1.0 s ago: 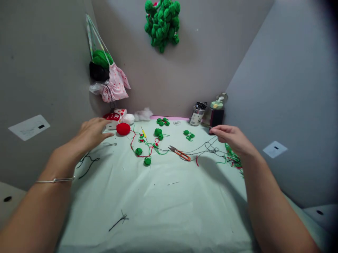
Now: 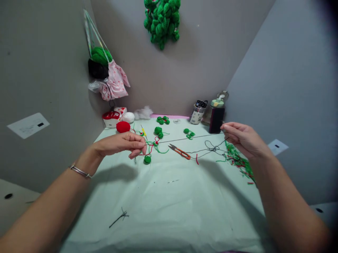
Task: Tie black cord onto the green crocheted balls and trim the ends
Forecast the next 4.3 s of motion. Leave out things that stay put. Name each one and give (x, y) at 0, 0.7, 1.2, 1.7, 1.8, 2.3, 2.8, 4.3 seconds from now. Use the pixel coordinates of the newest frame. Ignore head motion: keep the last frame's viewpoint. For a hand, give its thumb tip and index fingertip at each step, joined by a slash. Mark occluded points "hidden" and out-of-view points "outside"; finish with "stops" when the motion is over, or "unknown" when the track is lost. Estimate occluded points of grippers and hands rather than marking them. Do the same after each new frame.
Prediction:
long black cord: (203, 136) (154, 158) (121, 152) (103, 159) (104, 160) (144, 158) (164, 158) (153, 159)
short black cord: (95, 149) (95, 149) (95, 149) (93, 138) (93, 132) (154, 99) (180, 111) (128, 107)
left hand: (146, 146)/(145, 154) (85, 70)/(92, 80) (66, 96)/(71, 113) (41, 98)/(49, 109) (43, 99)/(57, 111) (99, 102)/(109, 99) (150, 134)/(149, 140) (131, 174)/(134, 181)
right hand: (222, 127)/(222, 129) (228, 145)/(225, 144) (118, 140)/(118, 142) (108, 125)/(109, 128) (111, 117)/(112, 119) (163, 86)/(167, 88) (198, 87)/(204, 85) (105, 75)/(114, 81)

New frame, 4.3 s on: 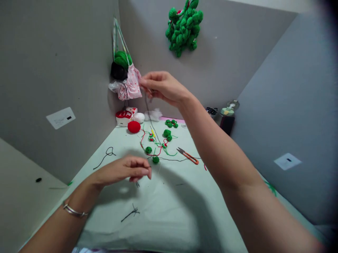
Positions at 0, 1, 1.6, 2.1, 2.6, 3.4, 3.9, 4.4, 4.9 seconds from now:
long black cord: (169, 160) (177, 160) (185, 159) (183, 158) (177, 166) (180, 171) (180, 172) (179, 171) (180, 160)
short black cord: (148, 109) (119, 141) stops
left hand: (150, 172)/(150, 179) (167, 150)/(167, 161) (183, 163)/(178, 175) (176, 151)/(177, 162) (178, 155)/(182, 153) (178, 164)/(189, 154) (177, 163)/(188, 152) (177, 164)/(188, 153) (176, 164)/(185, 154)
right hand: (136, 79)/(142, 85) (186, 183)/(186, 189) (193, 153)/(192, 156) (187, 153)/(189, 160) (188, 155)/(186, 158) (186, 159)/(182, 165) (185, 159)/(184, 166) (183, 160)/(182, 166) (183, 160)/(181, 165)

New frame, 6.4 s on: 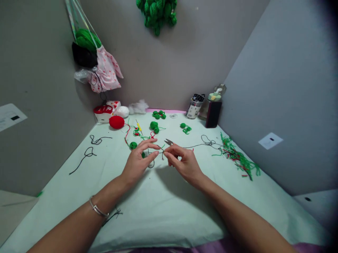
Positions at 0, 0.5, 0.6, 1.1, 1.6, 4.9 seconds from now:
long black cord: (162, 153) (160, 156) (160, 156) (156, 140) (160, 153) (203, 176)
small black cord scrap: (114, 216) (114, 216) (114, 216) (114, 216) (114, 216) (123, 213)
left hand: (158, 151)/(160, 150) (160, 152)/(160, 155) (159, 152)/(159, 155) (122, 131)/(117, 130) (152, 145)/(153, 137) (116, 210)/(115, 215)
right hand: (165, 153)/(164, 158) (164, 156)/(162, 160) (164, 156)/(163, 162) (175, 146)/(173, 148) (166, 154)/(164, 156) (270, 76)/(271, 87)

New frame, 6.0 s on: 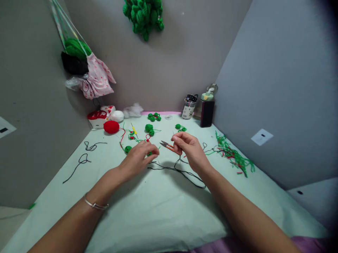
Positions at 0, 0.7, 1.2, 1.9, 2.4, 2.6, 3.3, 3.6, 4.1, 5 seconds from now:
long black cord: (180, 170) (163, 167) (168, 167) (162, 167) (172, 168) (172, 169) (169, 168) (158, 170) stops
green crocheted ball: (178, 126) (178, 126) (178, 126) (178, 126) (178, 126) (178, 126) (177, 126) (174, 120) (157, 145) (152, 145)
left hand: (157, 155)/(158, 157) (160, 148)/(160, 151) (156, 144)/(157, 145) (159, 151)/(162, 153) (158, 150)/(152, 151) (150, 144)/(140, 144) (161, 179)/(165, 177) (158, 153)/(159, 153) (153, 141)/(157, 142) (152, 143)/(153, 139)
right hand: (173, 136)/(173, 142) (164, 143)/(163, 149) (161, 147)/(163, 152) (158, 155)/(157, 159) (161, 149)/(163, 154) (159, 152)/(162, 158) (178, 126)/(178, 126) (174, 122)/(176, 123) (165, 145)/(167, 148) (160, 154)/(162, 162)

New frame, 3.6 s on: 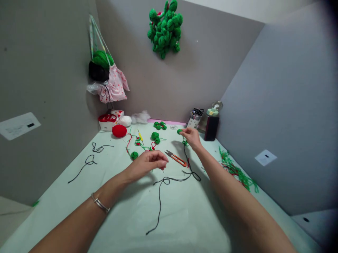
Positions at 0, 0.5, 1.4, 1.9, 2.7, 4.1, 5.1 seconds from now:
green crocheted ball: (180, 131) (169, 155) (164, 154) (165, 155) (167, 160) (171, 167) (166, 177)
left hand: (168, 163)/(168, 163) (164, 150)/(168, 152) (164, 152)/(164, 149) (165, 154)/(165, 150) (169, 165)/(164, 151) (175, 175)/(168, 159) (166, 181)/(166, 171)
right hand: (181, 134)/(182, 135) (176, 156)/(177, 158) (170, 164)/(171, 172) (169, 166)/(170, 173) (172, 166)/(172, 169) (175, 171)/(177, 177) (174, 168)/(173, 170)

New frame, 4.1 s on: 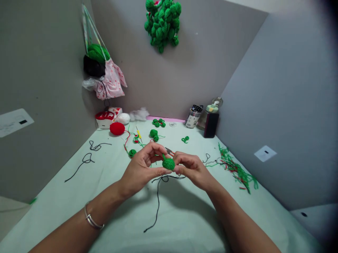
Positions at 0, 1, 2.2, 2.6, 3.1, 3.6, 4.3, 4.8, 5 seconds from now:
green crocheted ball: (168, 164) (164, 173) (164, 162) (165, 161) (164, 162) (166, 170) (167, 165) (164, 161) (162, 168)
left hand: (173, 172)/(165, 156) (164, 178)/(164, 168) (169, 170)/(165, 164) (167, 163)/(164, 158) (168, 164)/(163, 159) (171, 173)/(166, 166) (171, 170)/(165, 165) (165, 164)/(163, 158) (164, 170)/(161, 166)
right hand: (173, 168)/(176, 173) (173, 164)/(172, 167) (174, 149)/(176, 151) (165, 158)/(168, 160) (167, 158)/(168, 159) (187, 141)/(188, 146) (172, 151)/(175, 156) (168, 160)/(168, 161) (171, 164)/(170, 166)

